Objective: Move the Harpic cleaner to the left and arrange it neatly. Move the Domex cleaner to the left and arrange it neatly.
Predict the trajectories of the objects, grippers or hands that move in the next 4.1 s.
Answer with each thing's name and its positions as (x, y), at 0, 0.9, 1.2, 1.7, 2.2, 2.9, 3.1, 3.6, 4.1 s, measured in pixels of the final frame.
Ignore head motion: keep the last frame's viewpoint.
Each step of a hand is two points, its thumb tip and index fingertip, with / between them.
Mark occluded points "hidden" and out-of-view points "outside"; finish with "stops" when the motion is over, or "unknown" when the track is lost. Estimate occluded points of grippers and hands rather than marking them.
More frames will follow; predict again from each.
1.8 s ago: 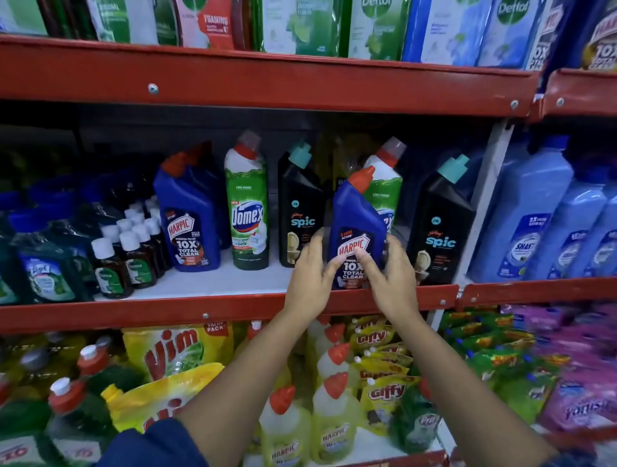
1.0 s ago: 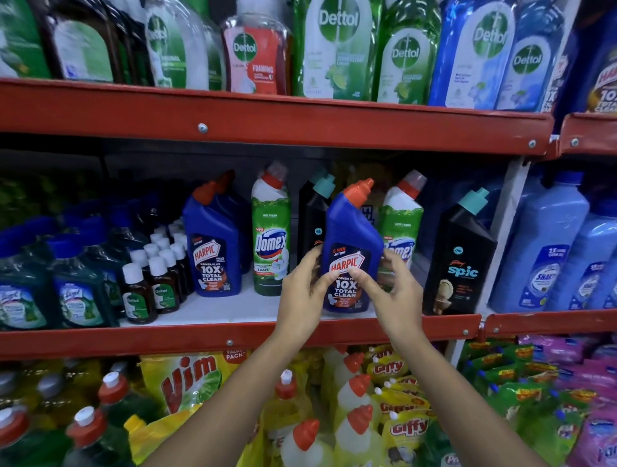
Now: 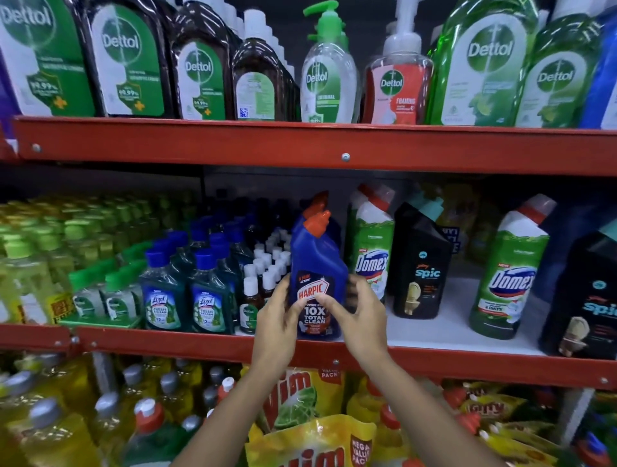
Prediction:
green Domex bottle: (511, 271) (511, 271) (511, 271) (515, 268) (518, 270) (410, 270) (392, 271) stops
left hand: (304, 298)/(300, 274) (411, 329)/(393, 289) (479, 322)/(463, 285) (501, 291)/(489, 275) (503, 294)/(490, 282) (402, 294)/(393, 283) (384, 293)/(375, 282) (381, 295)/(368, 274) (494, 321)/(471, 278)
right hand: (319, 294)/(338, 280) (427, 321)/(455, 285) (488, 318)/(516, 287) (516, 296)/(519, 278) (515, 306)/(518, 287) (411, 301)/(413, 281) (394, 299)/(398, 281) (393, 300)/(396, 280) (504, 321)/(535, 283)

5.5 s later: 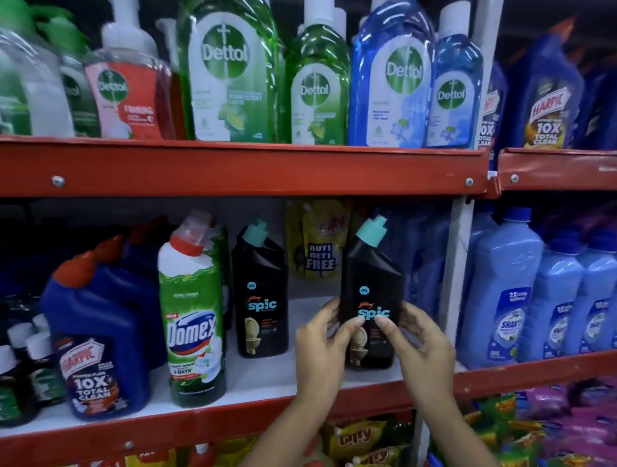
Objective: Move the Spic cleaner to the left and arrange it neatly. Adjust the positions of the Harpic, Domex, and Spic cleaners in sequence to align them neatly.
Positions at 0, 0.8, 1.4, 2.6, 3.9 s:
black Spic bottle: (372, 297) (271, 316) stops
left hand: (360, 318)/(351, 295) (263, 332)/(243, 308) (211, 349)/(204, 324) (80, 374)/(59, 341) (174, 365)/(160, 334)
right hand: (381, 320)/(388, 302) (280, 338)/(290, 319) (267, 327)/(282, 305) (99, 372)/(136, 339) (186, 369)/(206, 335)

